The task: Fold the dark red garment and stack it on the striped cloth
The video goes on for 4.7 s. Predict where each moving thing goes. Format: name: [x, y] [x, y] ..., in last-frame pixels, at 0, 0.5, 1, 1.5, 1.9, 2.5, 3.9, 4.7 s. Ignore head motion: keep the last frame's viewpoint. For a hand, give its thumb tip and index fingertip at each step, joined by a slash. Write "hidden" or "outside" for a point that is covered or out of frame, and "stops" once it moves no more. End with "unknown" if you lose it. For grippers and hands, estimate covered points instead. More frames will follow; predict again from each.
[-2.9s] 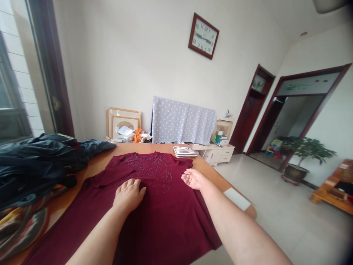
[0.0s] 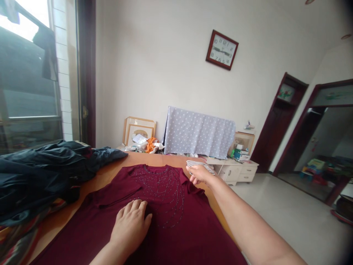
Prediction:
dark red garment: [153, 215] [152, 216] [152, 215] [151, 224] stops
left hand: [149, 215]/[147, 204] [150, 215]/[147, 205] [149, 215]/[147, 206] [149, 216]/[147, 209] [150, 215]/[147, 206] [136, 200]/[135, 198] [86, 242]/[85, 233] outside
right hand: [190, 168]/[191, 174] [192, 187]/[192, 189] [185, 191]/[184, 187] [185, 210]/[182, 202] [185, 238]/[183, 228] [187, 238]/[184, 230] [187, 241]/[185, 231] unknown

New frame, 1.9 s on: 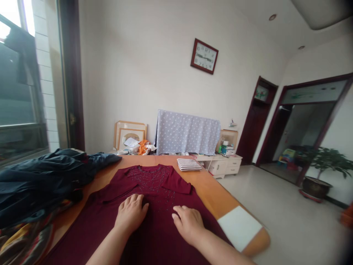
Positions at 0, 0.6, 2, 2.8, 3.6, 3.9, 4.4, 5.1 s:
left hand: [148, 204]/[145, 198] [135, 193]/[134, 192] [100, 224]/[98, 220] [99, 252]/[95, 240] [97, 252]/[92, 244] [101, 251]/[95, 243] [101, 248]/[97, 238] [111, 183]/[110, 184]

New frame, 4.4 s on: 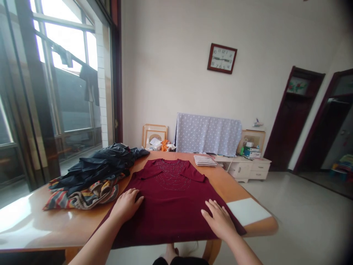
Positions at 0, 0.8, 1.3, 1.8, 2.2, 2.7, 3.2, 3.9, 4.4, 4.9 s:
dark red garment: [168, 199] [168, 199] [169, 192] [168, 193] [169, 190] [173, 204] [173, 206] [172, 208] stops
left hand: [145, 198]/[142, 193] [146, 165]/[145, 167] unknown
right hand: [204, 212]/[206, 203] [197, 169]/[195, 168] [186, 159]/[188, 157] [183, 163]/[184, 162] [185, 162]/[184, 162] [196, 178]/[194, 177] [209, 204]/[206, 199] [210, 226]/[200, 218] [205, 224]/[202, 227] [204, 213]/[204, 216]

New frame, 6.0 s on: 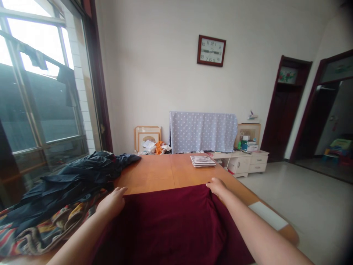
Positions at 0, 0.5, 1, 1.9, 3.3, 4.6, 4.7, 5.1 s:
dark red garment: [168, 225] [170, 218] [175, 211] [170, 216] stops
left hand: [122, 199]/[127, 189] [123, 198]/[126, 197] [135, 183]/[136, 178] [114, 195]/[116, 191] [123, 200]/[125, 196] [123, 200]/[124, 197] [122, 199]/[124, 197] [125, 192]/[126, 194]
right hand: [208, 185]/[209, 185] [208, 184]/[208, 183] [214, 173]/[214, 170] [179, 200]/[176, 197] [136, 239]/[134, 243] [132, 242]/[136, 220] stops

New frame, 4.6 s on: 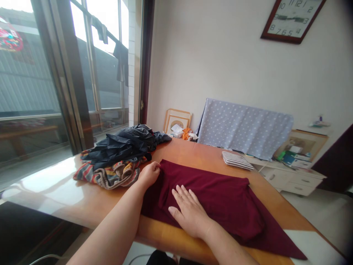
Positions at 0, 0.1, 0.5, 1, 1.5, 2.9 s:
dark red garment: [204, 202] [205, 201] [207, 201] [212, 199] [212, 199] [202, 196]
left hand: [160, 170]/[161, 168] [160, 169]/[161, 168] [162, 164]/[163, 166] [174, 170]/[168, 164] [177, 170]/[173, 163] [183, 188]/[179, 176]
right hand: [171, 208]/[172, 191] [171, 208]/[173, 190] [172, 208]/[173, 190] [173, 207]/[175, 189] [195, 195]/[193, 183] [271, 221]/[267, 218]

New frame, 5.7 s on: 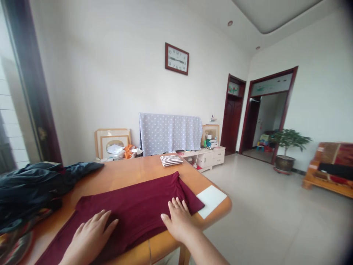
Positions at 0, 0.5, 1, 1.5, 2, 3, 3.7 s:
dark red garment: [132, 212] [132, 212] [132, 212] [132, 212] [132, 212] [132, 212] [131, 220]
left hand: [114, 223]/[112, 212] [107, 245]/[106, 230] [107, 244]/[103, 230] [108, 242]/[103, 229] [109, 244]/[104, 229] [114, 243]/[103, 228] [129, 246]/[136, 237]

